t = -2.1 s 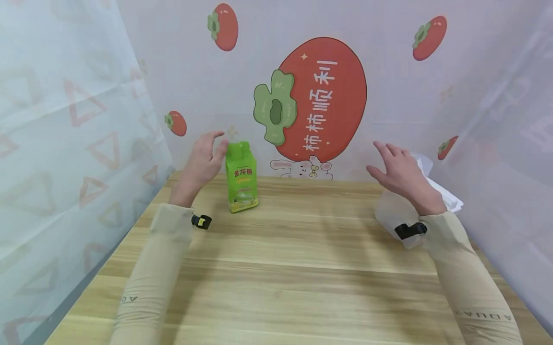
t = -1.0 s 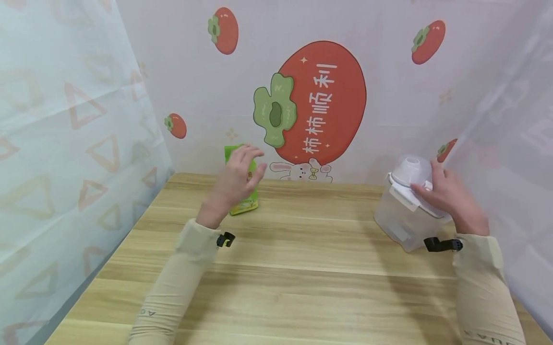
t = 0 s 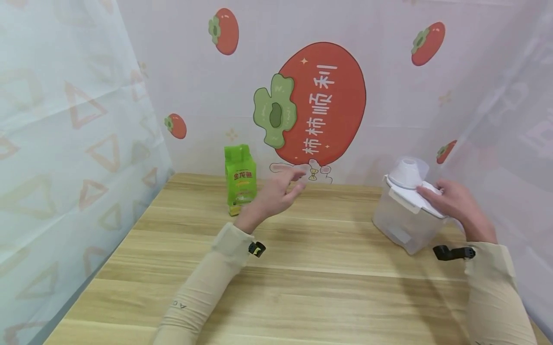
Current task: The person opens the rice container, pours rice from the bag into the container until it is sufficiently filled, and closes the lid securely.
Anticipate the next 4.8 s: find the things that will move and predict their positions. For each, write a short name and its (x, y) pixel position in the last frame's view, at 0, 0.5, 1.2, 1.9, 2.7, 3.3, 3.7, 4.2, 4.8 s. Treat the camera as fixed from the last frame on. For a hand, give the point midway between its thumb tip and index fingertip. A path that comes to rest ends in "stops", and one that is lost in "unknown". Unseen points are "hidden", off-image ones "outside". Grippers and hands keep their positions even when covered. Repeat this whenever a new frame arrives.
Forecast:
clear plastic rice container: (405, 220) (393, 217) (371, 220) (351, 218) (321, 219) (306, 227) (303, 227) stops
white latching lid with measuring cup: (413, 189) (404, 185) (377, 187) (354, 188) (319, 188) (303, 196) (299, 198) stops
left hand: (307, 179) (332, 186) (344, 191) (329, 185) (298, 183) (283, 196) (280, 199) (277, 195) (276, 196)
right hand: (431, 193) (420, 189) (390, 186) (367, 185) (331, 183) (314, 192) (310, 195) (309, 191) (311, 190)

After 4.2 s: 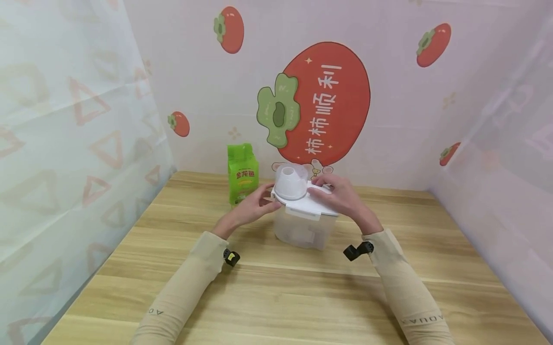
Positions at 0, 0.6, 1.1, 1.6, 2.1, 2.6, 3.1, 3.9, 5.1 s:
left hand: (280, 194) (279, 196) (282, 200) (285, 202) (287, 204) (286, 205) (285, 205) (286, 200) (284, 199)

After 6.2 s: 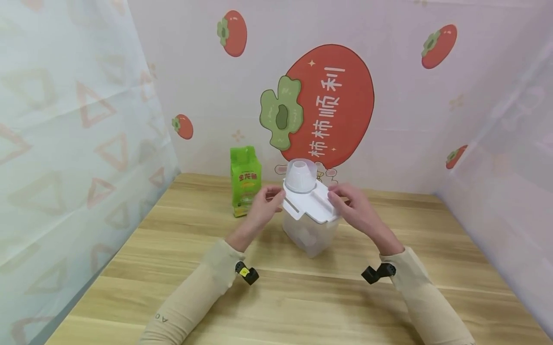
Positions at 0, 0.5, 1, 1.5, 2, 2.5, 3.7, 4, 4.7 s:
left hand: (284, 191) (289, 189) (289, 187) (284, 187) (290, 194) (292, 197) stops
right hand: (329, 198) (331, 207) (339, 214) (329, 225) (326, 229) (325, 225) (326, 227) (326, 227) (329, 221)

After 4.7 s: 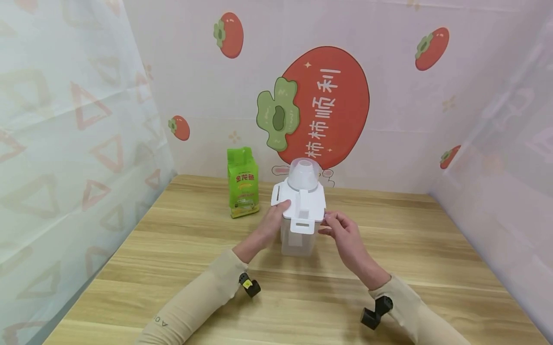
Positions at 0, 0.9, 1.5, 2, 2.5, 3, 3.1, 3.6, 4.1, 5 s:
right hand: (325, 221) (332, 202) (331, 200) (330, 201) (330, 201) (331, 202) (331, 202) (334, 202) (337, 203) (339, 207)

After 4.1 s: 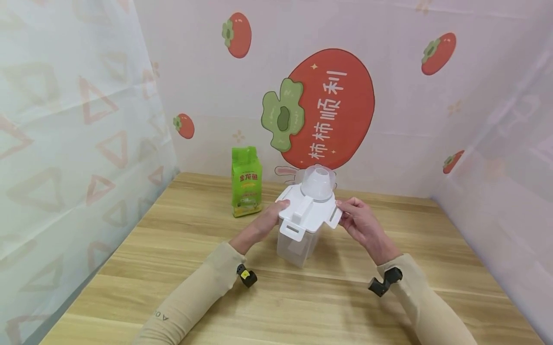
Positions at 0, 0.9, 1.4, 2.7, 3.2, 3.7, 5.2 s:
white latching lid with measuring cup: (308, 202) (310, 204) (308, 208) (304, 211) (302, 213) (301, 213) (302, 209)
left hand: (292, 204) (289, 197) (295, 205) (290, 204) (285, 197) (271, 200) (274, 207)

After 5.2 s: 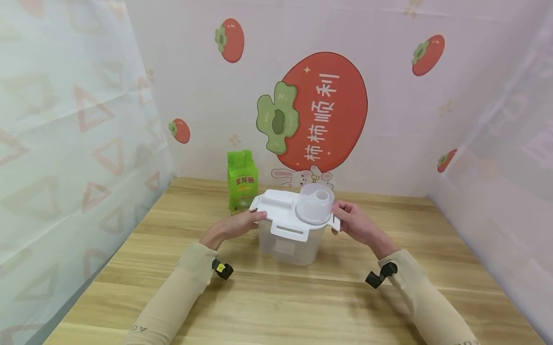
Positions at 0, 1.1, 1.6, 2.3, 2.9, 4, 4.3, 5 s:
clear plastic rice container: (291, 241) (298, 244) (301, 245) (301, 244) (301, 243) (305, 232) stops
white latching lid with measuring cup: (297, 210) (305, 211) (309, 212) (308, 211) (307, 211) (359, 202) (367, 204) (376, 212)
left hand: (270, 208) (288, 224) (294, 224) (295, 224) (294, 224) (287, 221) stops
right hand: (333, 214) (338, 206) (341, 191) (330, 186) (323, 194) (379, 185) (387, 188) (392, 197)

